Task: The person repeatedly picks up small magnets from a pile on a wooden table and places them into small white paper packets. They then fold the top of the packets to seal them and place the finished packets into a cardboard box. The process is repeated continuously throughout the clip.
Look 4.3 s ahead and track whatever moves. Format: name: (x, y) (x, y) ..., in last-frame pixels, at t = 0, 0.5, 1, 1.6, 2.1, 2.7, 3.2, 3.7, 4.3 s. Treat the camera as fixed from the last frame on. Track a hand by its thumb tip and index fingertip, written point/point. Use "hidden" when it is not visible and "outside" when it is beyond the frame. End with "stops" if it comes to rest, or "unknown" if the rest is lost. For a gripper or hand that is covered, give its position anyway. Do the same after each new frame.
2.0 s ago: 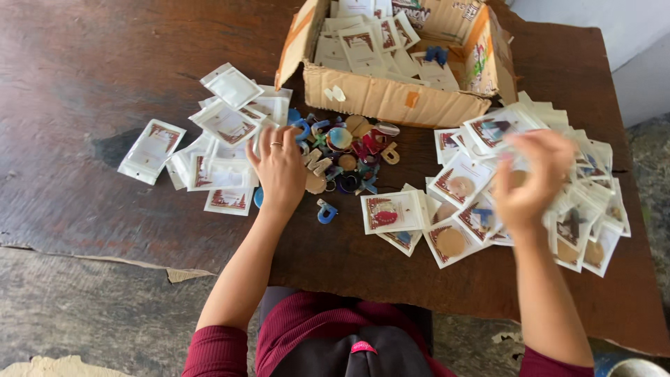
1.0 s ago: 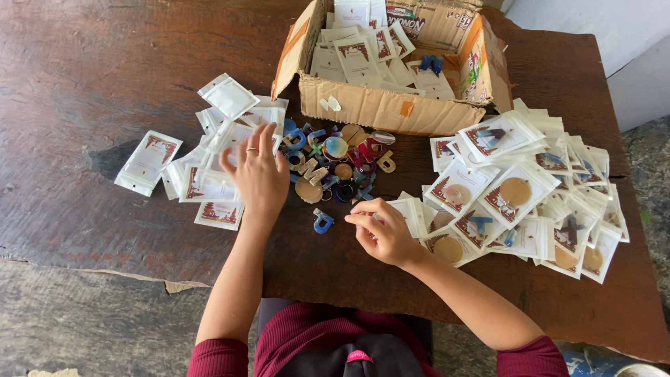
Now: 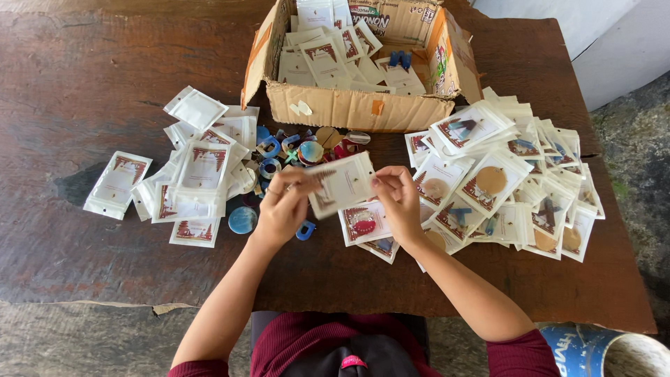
white packet with red printed border: (341, 184) (330, 196) (331, 198) (334, 199) (334, 196) (313, 177) (313, 177) (328, 188) (335, 196)
left hand: (303, 185)/(317, 188) (353, 210)/(341, 170) (349, 214)/(344, 174) (352, 215)/(344, 178) (350, 212)/(342, 179) (333, 186)/(310, 157) (333, 187)/(311, 156) (346, 209)/(328, 167) (356, 214)/(338, 177)
right hand: (376, 181)/(381, 174) (351, 205)/(360, 196) (355, 201)/(370, 192) (356, 200)/(350, 201) (363, 206)/(341, 201) (351, 201)/(357, 199) (367, 186)/(371, 184) (380, 175)/(385, 170) (360, 199)/(362, 195)

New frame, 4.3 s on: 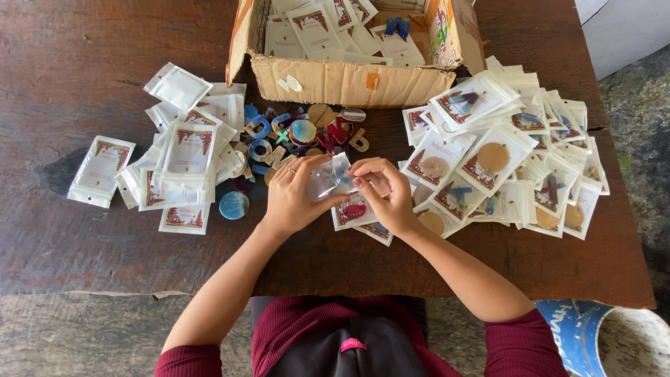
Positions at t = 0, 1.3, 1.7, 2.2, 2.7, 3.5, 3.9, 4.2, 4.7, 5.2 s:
white packet with red printed border: (328, 178) (345, 194) (345, 195) (346, 196) (345, 197) (459, 94) (621, 108) (572, 107) hidden hidden
blue letter X magnet: (343, 176) (342, 210) (345, 210) (347, 209) (346, 210) (455, 116) (619, 119) (573, 115) hidden hidden
left hand: (350, 196)/(330, 158) (343, 184)/(340, 188) (331, 176)/(331, 193) (334, 176)/(329, 198) (331, 175)/(325, 199) (306, 157)/(329, 154) (316, 178)/(321, 167) (313, 178)/(322, 172) (302, 175)/(307, 165) (219, 169)/(206, 133)
right hand: (354, 180)/(356, 176) (344, 188)/(350, 180) (355, 179)/(352, 182) (361, 174)/(353, 174) (361, 174)/(357, 184) (462, 112)/(500, 101) (630, 124)/(664, 116) (581, 117)/(595, 114) (574, 100)/(592, 82) (336, 232)/(325, 234)

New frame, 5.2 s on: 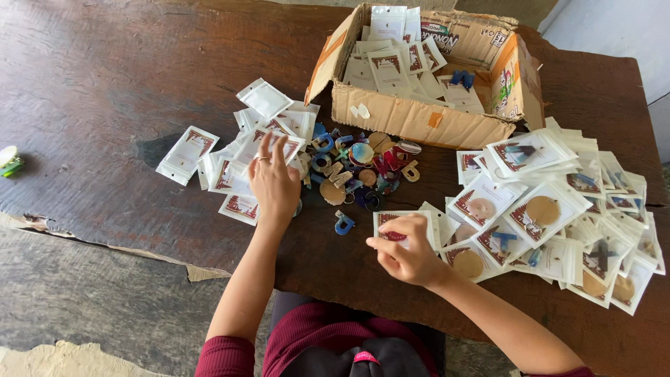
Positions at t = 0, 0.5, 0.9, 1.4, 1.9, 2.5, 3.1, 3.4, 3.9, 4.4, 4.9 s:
white packet with red printed border: (268, 150) (367, 177) (383, 191) (366, 186) (365, 186) (370, 192) (353, 170) (361, 178) (366, 187) (371, 195) (374, 196)
black ring-shaped letter magnet: hidden hidden hidden hidden hidden hidden (377, 197) (399, 183) (383, 184) (379, 194) (374, 208)
left hand: (285, 171)/(283, 139) (363, 183)/(369, 166) (401, 213)/(403, 172) (386, 207)/(391, 173) (385, 203)/(386, 173) (385, 208)/(385, 176) (370, 180)/(357, 149) (378, 194)/(369, 155) (383, 208)/(380, 166) (387, 218)/(386, 175) (388, 222)/(390, 183)
right hand: (379, 247)/(369, 246) (359, 209)/(370, 178) (389, 197)/(390, 186) (387, 202)/(389, 194) (394, 198)/(393, 192) (390, 204)/(379, 198) (376, 209)/(370, 189) (396, 196)/(410, 174) (398, 195)/(394, 188) (394, 195)/(396, 193) (377, 220)/(373, 216)

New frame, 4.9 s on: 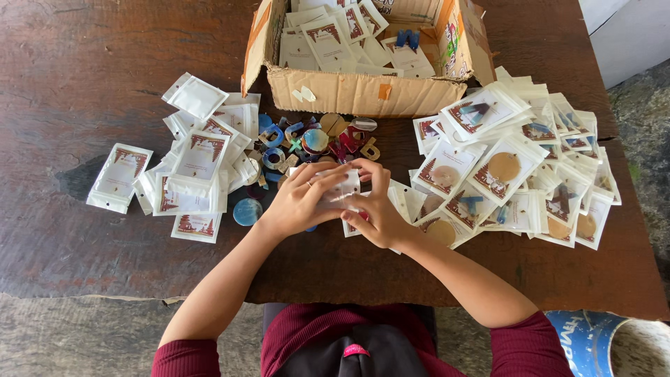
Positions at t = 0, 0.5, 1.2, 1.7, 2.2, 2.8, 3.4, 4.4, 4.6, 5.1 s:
white packet with red printed border: (335, 186) (343, 198) (345, 194) (348, 195) (344, 197) (411, 140) (400, 147) stops
black ring-shaped letter magnet: (336, 201) (334, 214) (346, 212) (350, 213) (346, 215) hidden hidden (403, 161) stops
white packet with red printed border: (199, 158) (199, 158) (199, 158) (199, 158) (199, 158) (199, 158) (185, 166) (320, 186) (328, 185) (329, 195)
left hand: (353, 214)/(347, 173) (341, 185)/(325, 152) (330, 176)/(327, 157) (331, 177)/(327, 157) (334, 176)/(327, 151) (304, 159)/(300, 141) (232, 149)/(212, 130) (313, 161)/(302, 151) (329, 177)/(287, 132) (357, 217)/(347, 172)
right hand: (341, 214)/(338, 209) (355, 190)/(364, 172) (361, 175)/(365, 194) (367, 173)/(372, 194) (360, 183)/(359, 193) (408, 154)/(409, 140) (389, 156)/(394, 135) (333, 214)/(336, 199) (350, 189)/(351, 192) (350, 192)/(351, 197)

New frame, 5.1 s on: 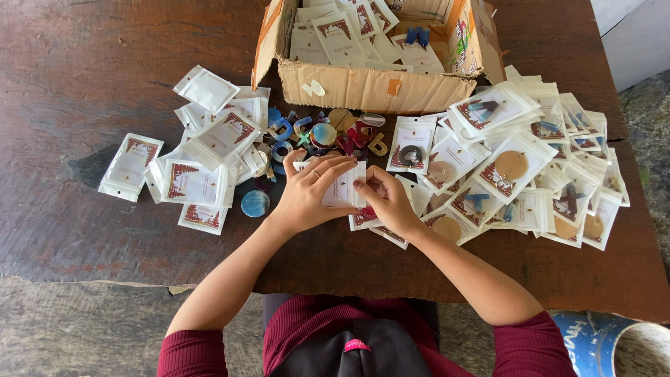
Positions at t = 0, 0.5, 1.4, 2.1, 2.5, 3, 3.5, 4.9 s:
white packet with red printed border: (337, 184) (334, 177) (336, 180) (309, 157) (312, 158) (332, 174) (332, 175) (357, 186)
dark blue round letter magnet: hidden hidden hidden (343, 185) (361, 167) (359, 170) (343, 176) (358, 203)
left hand: (364, 209)/(355, 163) (358, 199)/(346, 159) (355, 208)/(340, 158) (332, 176)/(308, 136) (334, 179)/(311, 141) (352, 198)/(339, 157) (353, 196)/(333, 156) (344, 177)/(338, 167)
right hand: (357, 185)/(357, 190) (362, 176)/(358, 177) (363, 193)/(339, 190) (341, 197)/(344, 187) (376, 166)/(371, 163) (377, 165)/(367, 163) (376, 167)/(372, 163) (370, 178)/(356, 179)

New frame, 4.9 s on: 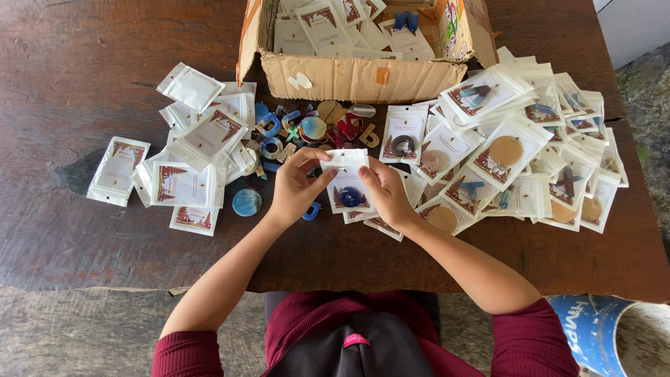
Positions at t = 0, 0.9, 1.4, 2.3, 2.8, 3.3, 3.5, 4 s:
white packet with red printed border: (348, 180) (347, 186) (345, 185) (400, 127) (396, 129) stops
dark blue round letter magnet: (351, 197) (346, 202) (345, 201) (395, 138) (388, 141) (381, 144) (379, 145) (388, 143)
white packet with red printed border: (211, 135) (211, 135) (211, 135) (211, 135) (211, 135) (211, 135) (210, 132) (292, 116)
left hand: (335, 171)/(328, 161) (331, 163)/(317, 155) (331, 164)/(319, 163) (311, 152)/(310, 148) (311, 155)/(311, 151) (225, 153)/(195, 116) (230, 151)/(207, 124) (294, 159)/(283, 110)
right hand: (362, 170)/(348, 172) (367, 169)/(354, 166) (364, 171)/(353, 168) (398, 131)/(407, 115) (394, 145)/(404, 118) (377, 152)/(376, 130) (376, 152)/(373, 133) (353, 172)/(351, 144)

